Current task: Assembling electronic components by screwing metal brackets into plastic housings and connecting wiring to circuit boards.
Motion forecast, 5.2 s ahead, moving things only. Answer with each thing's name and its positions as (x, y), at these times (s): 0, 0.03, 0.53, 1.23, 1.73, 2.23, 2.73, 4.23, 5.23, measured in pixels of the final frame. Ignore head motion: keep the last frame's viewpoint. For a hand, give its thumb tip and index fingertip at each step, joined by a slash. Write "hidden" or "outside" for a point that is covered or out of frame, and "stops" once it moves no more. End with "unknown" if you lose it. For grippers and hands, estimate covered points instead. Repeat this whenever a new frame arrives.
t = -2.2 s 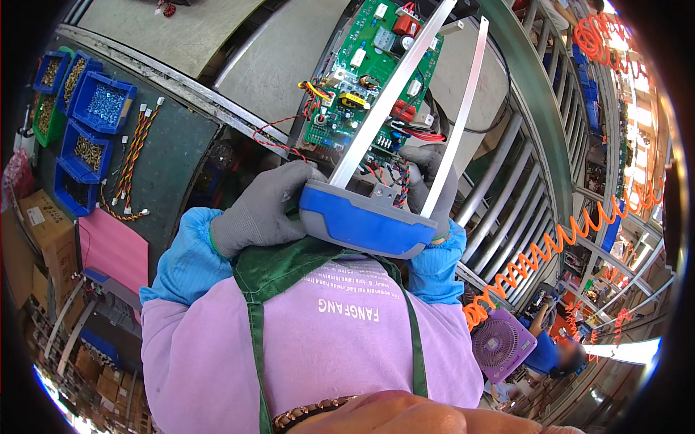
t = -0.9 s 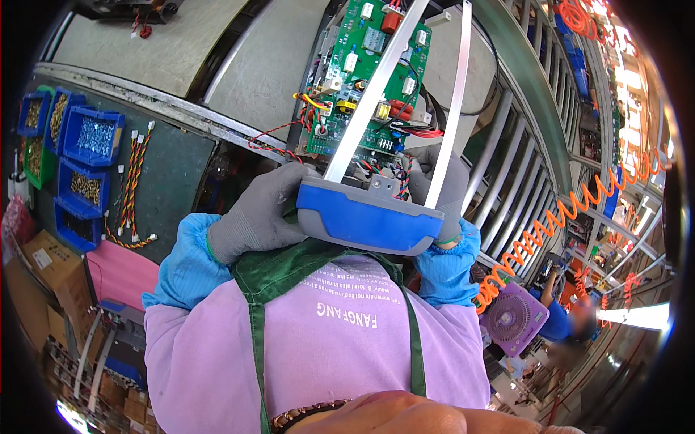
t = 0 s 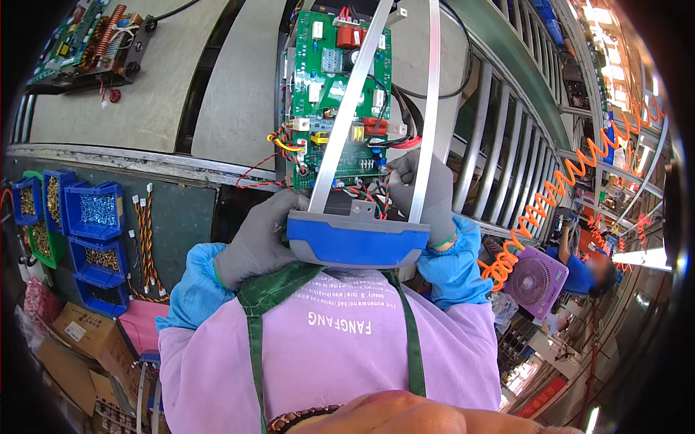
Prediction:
blue and gray panel with metal rails: (357, 239) (357, 238) (356, 241) (361, 238) (365, 237) (355, 239) (351, 228) (357, 210) (363, 199)
left hand: (317, 252)/(310, 213) (316, 251)/(310, 212) (315, 253)/(311, 214) (315, 254)/(310, 218) (324, 255)/(317, 218) (331, 264)/(311, 223) (322, 256)/(308, 217) (192, 189)/(177, 169) (311, 105)/(316, 112)
right hand: (394, 173)/(395, 169) (394, 172)/(394, 167) (394, 173)/(393, 167) (383, 164)/(383, 151) (379, 167)/(371, 141) (373, 179)/(371, 151) (378, 177)/(376, 154) (387, 226)/(401, 185) (390, 227)/(417, 189)

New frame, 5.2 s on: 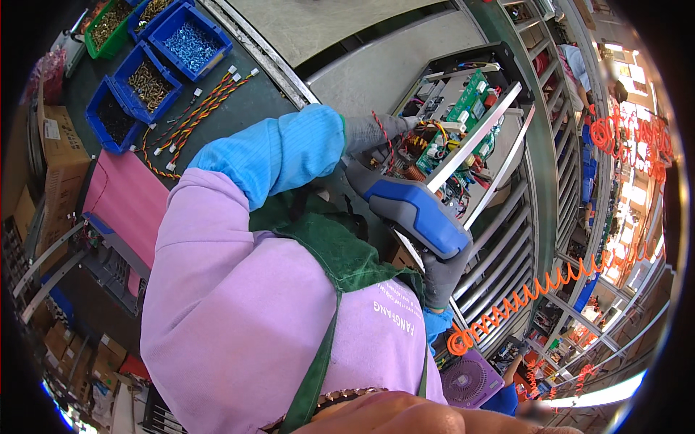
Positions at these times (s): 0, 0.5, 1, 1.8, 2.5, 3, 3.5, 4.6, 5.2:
left hand: (414, 124)/(408, 133) (416, 142)/(408, 147) (402, 149)/(399, 146) (358, 182)/(378, 160) (370, 190)/(376, 170) (370, 194)/(377, 174) (371, 196)/(380, 176) (347, 158)/(363, 151) (389, 145)/(386, 140)
right hand: (423, 244)/(455, 227) (440, 238)/(467, 224) (435, 230)/(461, 215) (425, 243)/(458, 214) (428, 242)/(459, 212) (494, 229)/(510, 208) (476, 124)/(491, 114) (435, 239)/(468, 200) (389, 217)/(398, 211)

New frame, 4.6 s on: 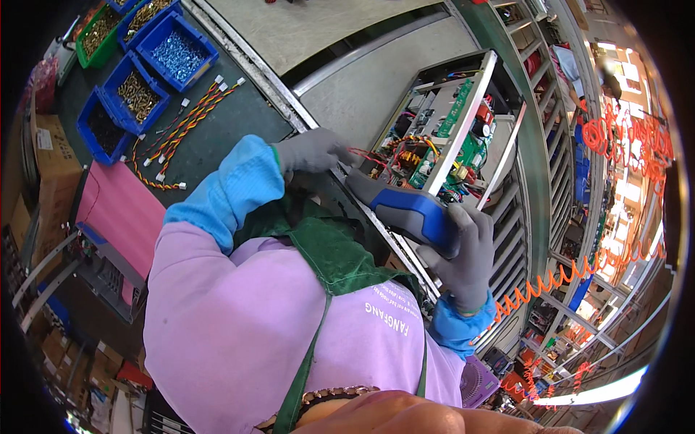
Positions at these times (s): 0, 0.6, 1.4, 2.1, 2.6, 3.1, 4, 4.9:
blue and gray panel with metal rails: (410, 214) (414, 216) (434, 232) (448, 237) (440, 240) (440, 234) (441, 211) (441, 196)
chassis with green circuit board: (447, 136) (447, 139) (449, 149) (453, 155) (451, 156) (453, 154) (454, 130) (453, 108)
left hand: (335, 166)/(350, 159) (377, 152)/(374, 146) (375, 170)/(371, 158) (382, 180)/(378, 170) (381, 179)/(378, 167) (366, 207)/(387, 178) (357, 184)/(360, 167) (334, 204)/(337, 186)
right hand: (422, 247)/(454, 208) (378, 223)/(388, 217) (370, 222)/(380, 219) (379, 211)/(383, 210) (381, 234)/(384, 228) (421, 220)/(432, 207) (398, 204)/(407, 188) (413, 304)/(425, 293)

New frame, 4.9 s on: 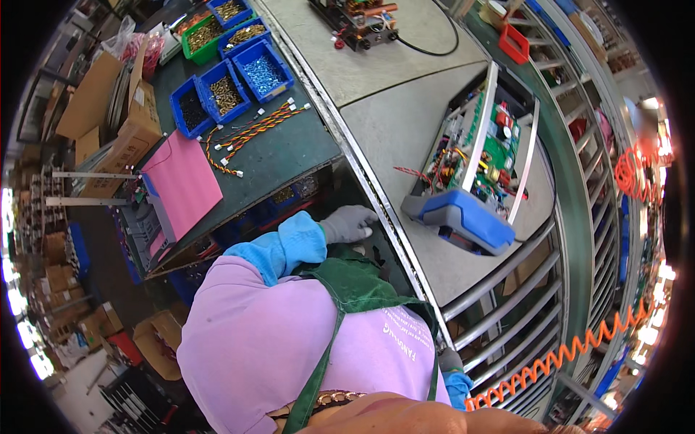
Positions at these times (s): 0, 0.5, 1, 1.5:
pneumatic screwdriver: hidden (414, 267) (401, 247) (400, 257)
left hand: (368, 234)/(375, 220) (396, 244)/(405, 238) (232, 96)/(233, 91) (235, 94)/(234, 90)
right hand: (425, 361)/(440, 354) (416, 299)/(410, 275) (416, 271)/(398, 258) (410, 278)/(396, 263)

